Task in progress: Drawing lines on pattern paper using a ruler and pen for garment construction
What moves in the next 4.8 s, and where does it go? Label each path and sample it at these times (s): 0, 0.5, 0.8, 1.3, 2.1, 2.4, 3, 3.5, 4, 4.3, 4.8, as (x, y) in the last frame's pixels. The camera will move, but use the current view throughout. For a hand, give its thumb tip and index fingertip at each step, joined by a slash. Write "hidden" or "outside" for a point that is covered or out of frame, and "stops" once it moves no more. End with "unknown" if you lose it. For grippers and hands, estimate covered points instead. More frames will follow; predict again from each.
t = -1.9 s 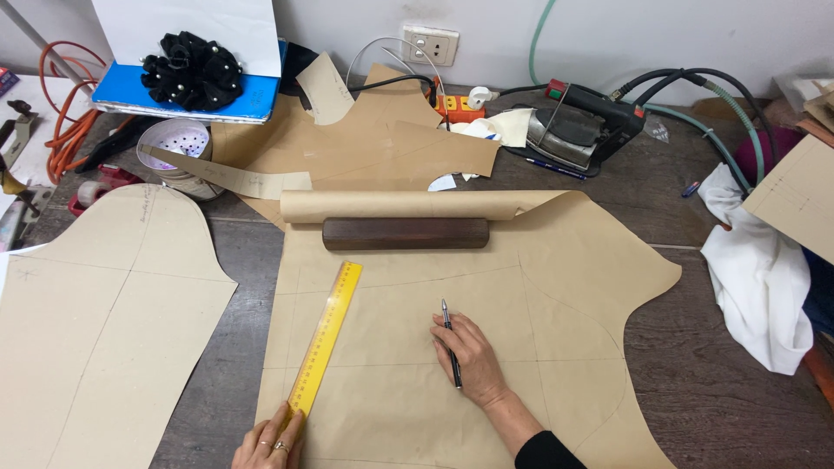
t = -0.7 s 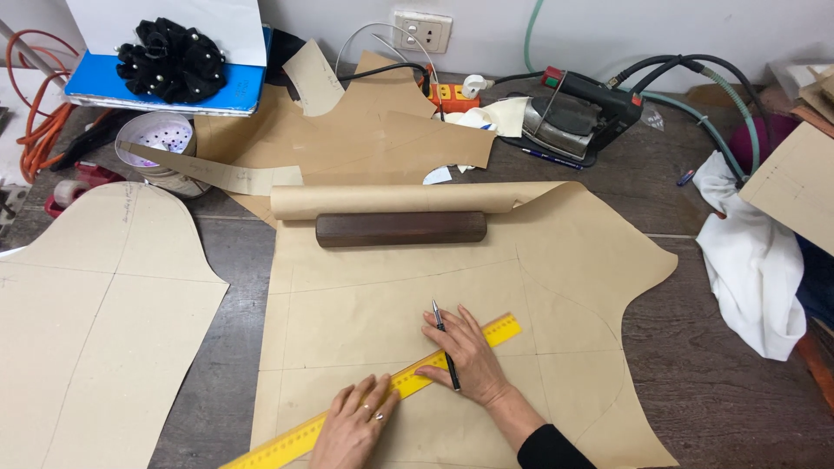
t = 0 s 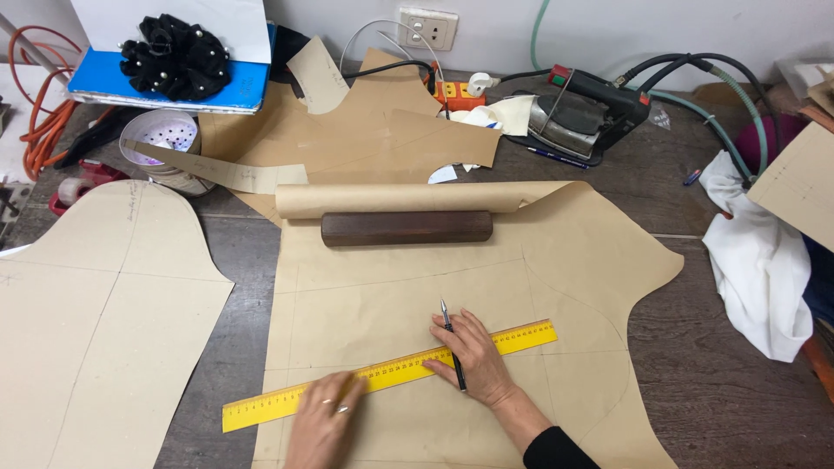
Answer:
yellow ruler: (394, 373) (401, 368) (416, 361) (421, 358) (419, 359) (420, 361) (423, 360) (425, 372) (423, 378) (396, 383) (287, 405)
black pen: (453, 347) (452, 351) (458, 350) hidden hidden hidden hidden (436, 345) (428, 347) (405, 351) (356, 369)
left hand: (351, 406)/(362, 377) (338, 419)/(339, 389) (353, 411)/(355, 379) (354, 410)/(359, 377) (351, 412)/(357, 378) (351, 411)/(357, 377) (353, 412)/(359, 378) (353, 423)/(362, 404) (353, 423)/(351, 416) (347, 410)/(352, 402) (270, 405)/(283, 397)
right hand: (422, 363)/(432, 330) (423, 360)/(429, 333) (439, 344)/(435, 330) (441, 391)/(426, 383) (433, 187)/(427, 189) (518, 238)/(511, 239) unknown

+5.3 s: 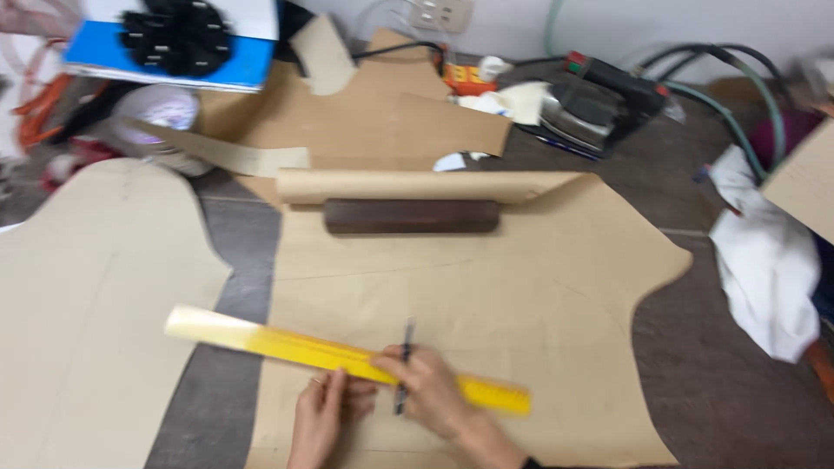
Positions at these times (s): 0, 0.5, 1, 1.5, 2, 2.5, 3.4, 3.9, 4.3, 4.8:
yellow ruler: (349, 362) (513, 358) (475, 362) (445, 371) (489, 369) (411, 370) (202, 328) (179, 360) (180, 359) (186, 335)
black pen: (404, 367) (576, 361) (495, 342) (457, 353) (529, 365) (433, 352) (344, 432) (392, 384) (429, 320) (434, 324)
left hand: (337, 376)/(351, 385) (400, 405)/(403, 377) (373, 416)/(375, 394) (369, 416)/(364, 384) (385, 410)/(388, 375) (371, 397)/(368, 373) (216, 329)/(225, 306) (247, 354)/(232, 348) (248, 354)/(233, 347) (235, 337)/(231, 326)
right hand: (402, 384)/(376, 363) (542, 373)/(539, 351) (472, 377)/(467, 351) (432, 388)/(428, 355) (491, 383)/(498, 359) (408, 367)/(405, 358) outside/(321, 444) (365, 391)/(363, 388) (402, 320)/(402, 317) (411, 312)/(413, 311)

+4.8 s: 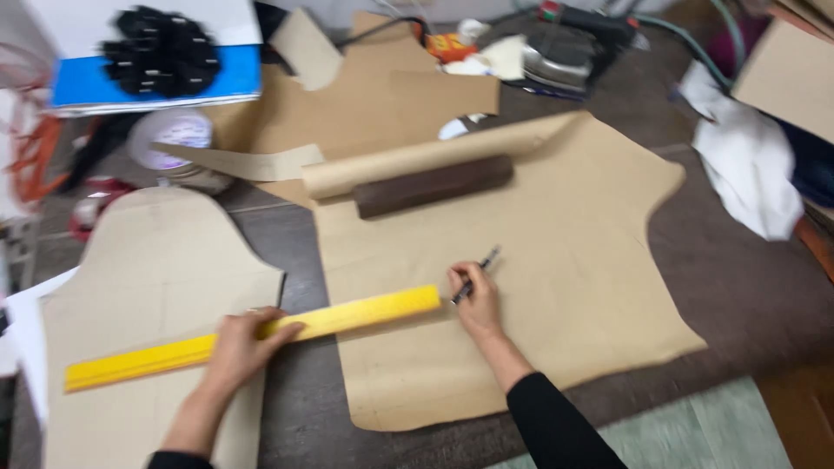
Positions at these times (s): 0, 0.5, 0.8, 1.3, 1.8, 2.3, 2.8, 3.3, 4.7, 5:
yellow ruler: (255, 339) (374, 296) (407, 265) (518, 442) (520, 443) (507, 432) (470, 346) (541, 421) (235, 336) (204, 354)
black pen: (476, 275) (439, 284) (499, 258) (552, 225) (554, 221) (547, 224) (537, 221) (523, 215) (442, 361) (458, 416)
left hand: (301, 329)/(292, 322) (401, 313)/(386, 299) (402, 291)/(389, 299) outside/(528, 454) outside/(533, 466) (524, 440)/outside (491, 371)/(510, 379) (516, 445)/(549, 406) (249, 338)/(235, 339) (278, 323)/(276, 301)
right hand: (452, 270)/(453, 269) (417, 268)/(417, 266) (492, 237)/(489, 239) (553, 204)/(535, 210) (554, 193)/(536, 201) (547, 196)/(530, 202) (537, 196)/(522, 204) (524, 191)/(508, 200) (415, 376)/(411, 371) (429, 428)/(421, 422)

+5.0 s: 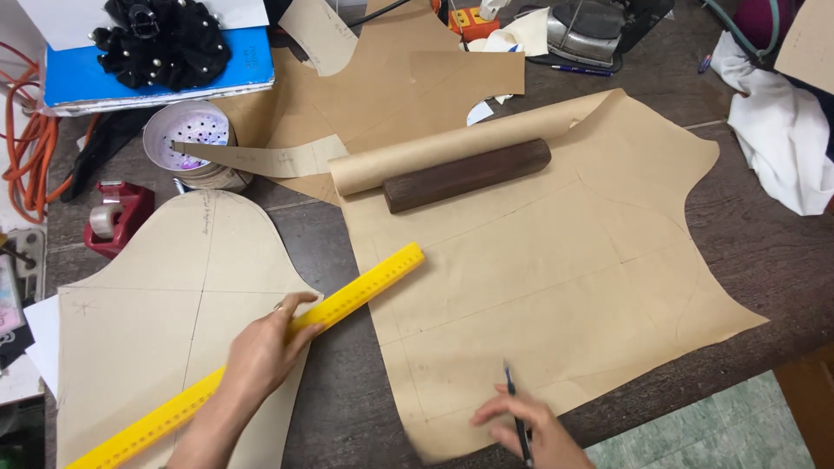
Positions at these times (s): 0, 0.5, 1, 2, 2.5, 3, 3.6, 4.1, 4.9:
yellow ruler: (248, 363) (266, 342) (267, 337) (264, 303) (264, 303) (264, 302) (263, 301) (258, 301) (268, 306)
black pen: (517, 414) (495, 365) (470, 234) (488, 254) (491, 256) (491, 255) (491, 254) (491, 254) (501, 284)
left hand: (321, 326)/(315, 303) (348, 310)/(349, 290) (347, 314)/(352, 293) (342, 285)/(348, 266) (344, 283)/(351, 263) (344, 283)/(352, 264) (345, 282)/(353, 263) (346, 282)/(353, 262) (346, 290)/(353, 268)
right hand: (488, 427)/(478, 422) (473, 380)/(458, 362) (453, 228)/(447, 217) (472, 247)/(472, 240) (474, 248)/(473, 244) (474, 249)/(472, 244) (475, 247)/(470, 245) (475, 248)/(470, 245) (485, 276)/(479, 271)

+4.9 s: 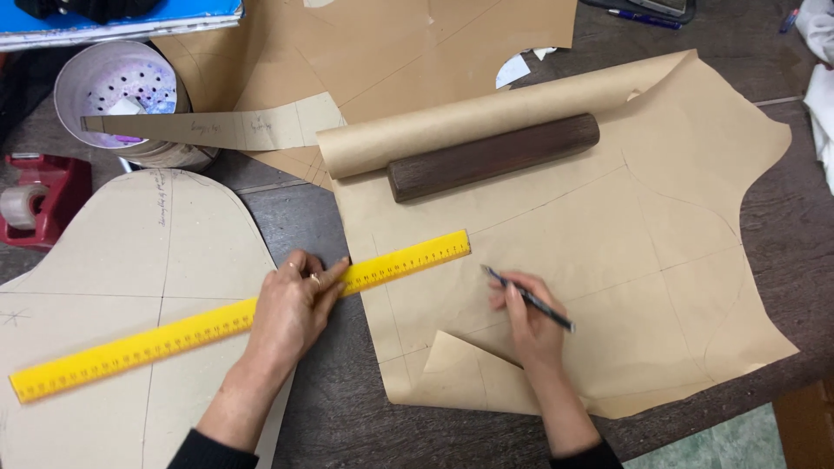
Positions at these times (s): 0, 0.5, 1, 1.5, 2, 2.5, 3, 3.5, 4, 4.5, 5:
yellow ruler: (245, 315) (280, 446) outside outside outside outside outside (334, 454) (443, 333) (487, 393) (491, 367)
black pen: (528, 298) (566, 427) (565, 450) (570, 453) (574, 460) (579, 465) (576, 462) (586, 452) (585, 449) (577, 444) (543, 460)
left hand: (340, 292)/(349, 266) (374, 415)/(383, 384) (379, 457)/(389, 423) (383, 462)/(390, 431) (383, 462)/(390, 431) (382, 462)/(391, 431) (381, 460)/(389, 429) (353, 429)/(354, 408) (427, 296)/(420, 300) (475, 335)/(468, 274) (480, 337)/(464, 262)
right hand: (510, 287)/(501, 279) (553, 414)/(541, 394) (547, 435)/(543, 421) (554, 440)/(549, 425) (558, 443)/(549, 436) (561, 449)/(552, 441) (558, 445)/(549, 440) (574, 441)/(561, 417) (573, 443)/(558, 416) (561, 438)/(548, 414) (497, 465)/(522, 432)

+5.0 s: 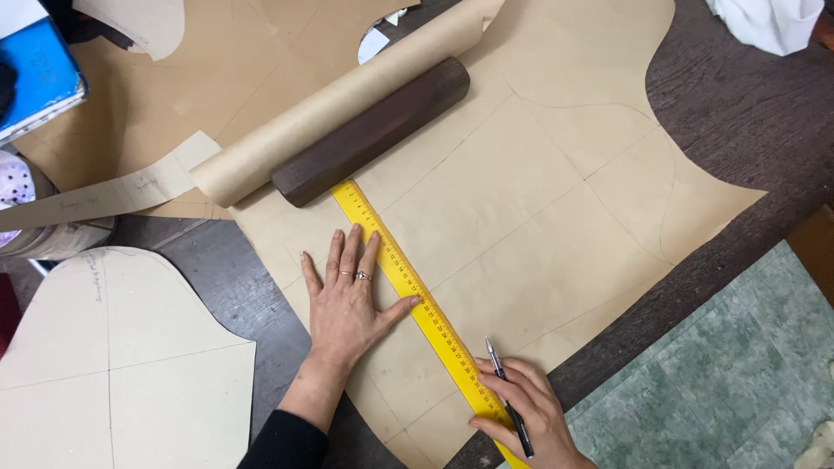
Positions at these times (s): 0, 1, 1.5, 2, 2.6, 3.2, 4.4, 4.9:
yellow ruler: (434, 326) (441, 329) (449, 334) (447, 327) (450, 333) stops
black pen: (509, 397) (511, 394) (524, 406) (528, 402) (527, 406) (525, 405) (525, 405) (528, 369)
right hand: (470, 418)/(480, 377) (471, 412)/(484, 376) (481, 418)/(496, 386) (488, 411)/(500, 387) (486, 411)/(499, 389) (488, 411)/(496, 389) (486, 410)/(499, 390) (509, 363)/(496, 344)

